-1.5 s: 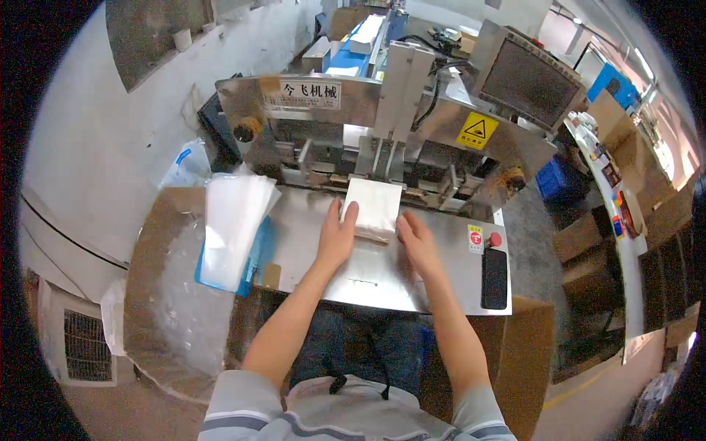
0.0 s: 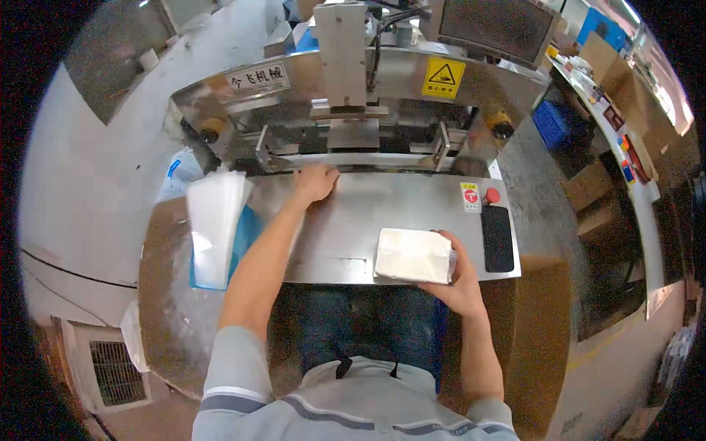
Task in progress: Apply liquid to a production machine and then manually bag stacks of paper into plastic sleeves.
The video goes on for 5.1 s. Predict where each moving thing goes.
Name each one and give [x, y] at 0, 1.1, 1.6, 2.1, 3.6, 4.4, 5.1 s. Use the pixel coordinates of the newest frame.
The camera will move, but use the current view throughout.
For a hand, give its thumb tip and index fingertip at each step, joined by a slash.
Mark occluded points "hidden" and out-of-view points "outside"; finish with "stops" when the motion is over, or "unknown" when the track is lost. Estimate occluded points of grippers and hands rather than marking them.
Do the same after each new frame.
white paper stack in clear sleeve: [414, 256] [386, 271] [547, 305] [477, 361] hidden hidden hidden
clear plastic sleeve: hidden hidden [393, 244] [395, 260] [313, 264] [371, 298] [357, 176]
left hand: [334, 170]/[329, 172] [372, 262]/[371, 244] [404, 255]/[390, 226] [399, 259]/[397, 235] [286, 258]/[293, 246] [356, 312]/[354, 309] [342, 162]/[329, 169]
right hand: [424, 286]/[443, 233] [442, 289]/[455, 260] [551, 315]/[558, 310] [468, 371]/[470, 374] [359, 278]/[363, 231] [392, 314]/[396, 310] [382, 167]/[385, 168]

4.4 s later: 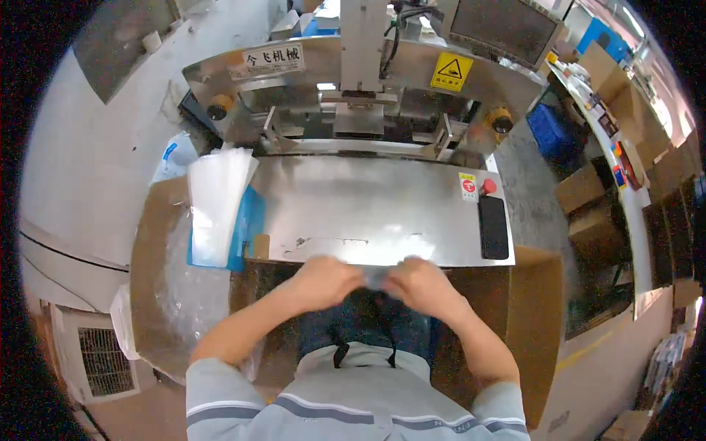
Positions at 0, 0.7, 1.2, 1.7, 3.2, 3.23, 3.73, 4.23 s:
clear plastic sleeve: [375, 277] [363, 160] [362, 156] [352, 160] hidden hidden hidden hidden
white paper stack in clear sleeve: hidden hidden hidden hidden [355, 164] [355, 164] [364, 171] [444, 258]
left hand: [360, 290]/[357, 287] [349, 145]/[336, 151] [356, 154]/[346, 139] [385, 228]/[360, 198] [334, 175]/[317, 171] [331, 170]/[316, 168] [357, 169]/[338, 160] [399, 193]/[387, 175]
right hand: [395, 293]/[398, 289] [388, 153]/[390, 155] [372, 149]/[374, 129] [368, 148]/[370, 124] [396, 186]/[403, 174] [393, 182]/[401, 171] [387, 180]/[389, 170] [469, 263]/[469, 241]

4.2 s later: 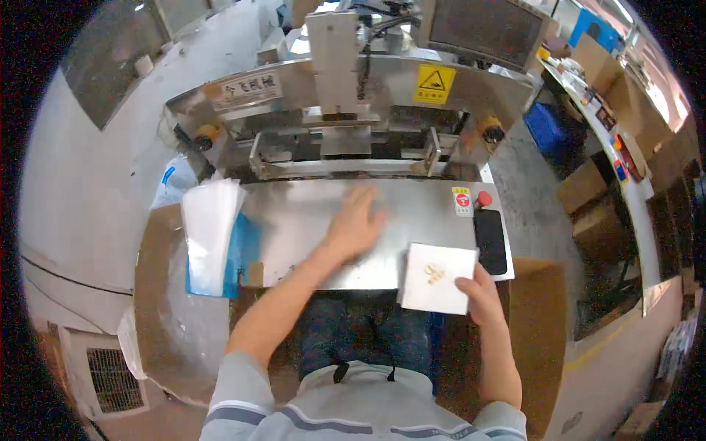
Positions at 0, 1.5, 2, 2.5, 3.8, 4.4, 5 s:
clear plastic sleeve: hidden hidden [198, 217] [361, 304] [354, 208] [354, 178] [342, 190]
left hand: [390, 215]/[379, 197] [162, 237]/[158, 232] [176, 201]/[174, 199] [350, 304]/[349, 299] [340, 187]/[333, 189] [363, 197]/[351, 186] [373, 253]/[353, 229]
right hand: [463, 284]/[464, 260] [504, 340]/[507, 340] [544, 292]/[547, 282] [381, 301]/[383, 291] [384, 191]/[387, 192] [366, 174]/[369, 148] [358, 165]/[365, 139]

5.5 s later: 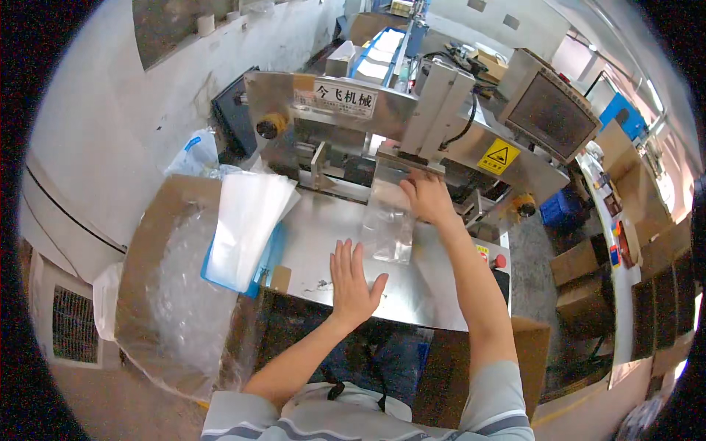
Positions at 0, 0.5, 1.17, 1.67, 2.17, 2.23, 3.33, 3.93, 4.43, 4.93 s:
white paper stack in clear sleeve: hidden [388, 221] [389, 219] [419, 273] [508, 352] [530, 371] hidden hidden hidden hidden
clear plastic sleeve: hidden hidden hidden hidden hidden hidden hidden [237, 209] [386, 337] [392, 347]
left hand: [388, 277]/[364, 246] [381, 274]/[354, 245] [379, 206]/[358, 206] [410, 309]/[425, 283] [380, 186]/[379, 188] [375, 193]/[375, 195] [209, 195]/[206, 189] [226, 182]/[225, 175] [388, 326]/[377, 330] [393, 343]/[397, 331]
right hand: [406, 186]/[416, 172] [426, 219]/[430, 206] [412, 228]/[417, 222] [449, 272]/[435, 265] [521, 369]/[525, 353] [537, 386]/[542, 374] [469, 392]/[461, 392] [515, 345]/[523, 332] [409, 330]/[411, 323] [404, 344]/[408, 338]

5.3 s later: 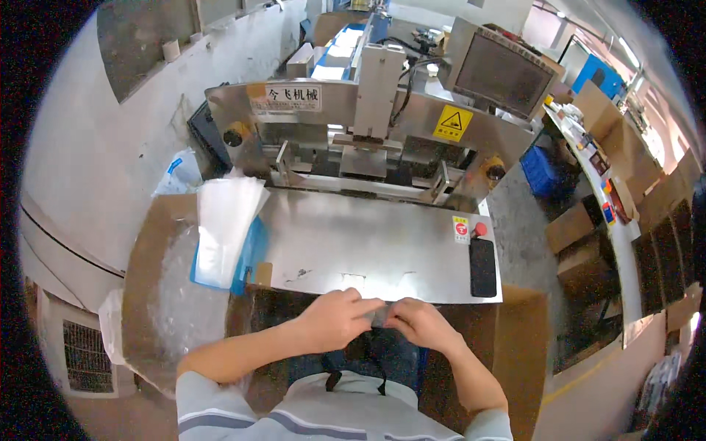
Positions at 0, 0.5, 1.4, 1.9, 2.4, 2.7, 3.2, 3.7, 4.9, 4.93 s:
clear plastic sleeve: [381, 316] [381, 315] [375, 318] [359, 220] [352, 190] [355, 206] [355, 202] [365, 199] hidden hidden
left hand: [368, 326]/[368, 320] [356, 313]/[354, 308] [348, 325]/[346, 320] [347, 200]/[338, 203] [351, 167]/[343, 156] [377, 265]/[359, 238] [376, 265]/[357, 239] [363, 253]/[332, 226] [358, 199]/[342, 199] [361, 206]/[344, 201]
right hand: [393, 323]/[396, 320] [396, 314]/[396, 311] [401, 330]/[402, 329] [389, 216]/[390, 216] [368, 187]/[374, 179] [371, 192]/[375, 171] [373, 181]/[376, 163] [376, 167]/[382, 167] [377, 212]/[389, 202] [380, 216]/[396, 202]

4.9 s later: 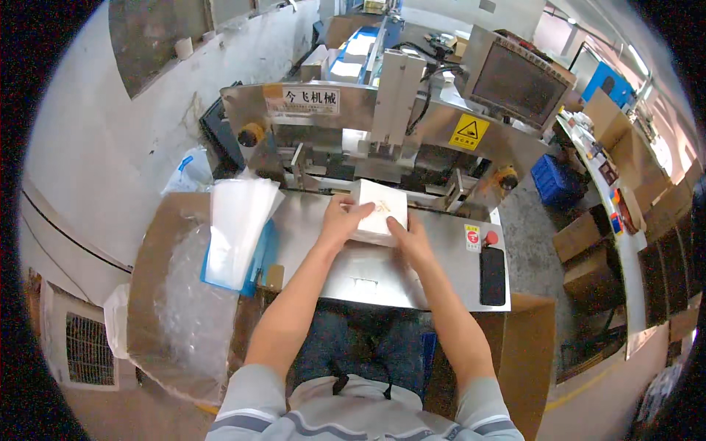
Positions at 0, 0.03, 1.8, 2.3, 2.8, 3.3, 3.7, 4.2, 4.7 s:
white paper stack in clear sleeve: [379, 211] [382, 213] [464, 403] [474, 418] hidden hidden hidden hidden hidden
clear plastic sleeve: hidden hidden hidden hidden hidden [236, 221] [233, 215] [269, 196] [397, 318]
left hand: [374, 203]/[357, 203] [376, 211]/[359, 205] [184, 228]/[185, 214] [219, 264]/[216, 256] [207, 215]/[203, 221] [220, 206]/[211, 197] [285, 200]/[284, 186] [277, 159]/[272, 161] [397, 307]/[397, 294]
right hand: [393, 217]/[404, 207] [395, 222]/[411, 208] [459, 408]/[462, 410] [454, 428]/[465, 424] [478, 402]/[478, 399] [528, 322]/[529, 314] [420, 285]/[418, 269] [423, 294]/[421, 281] [407, 322]/[408, 313]

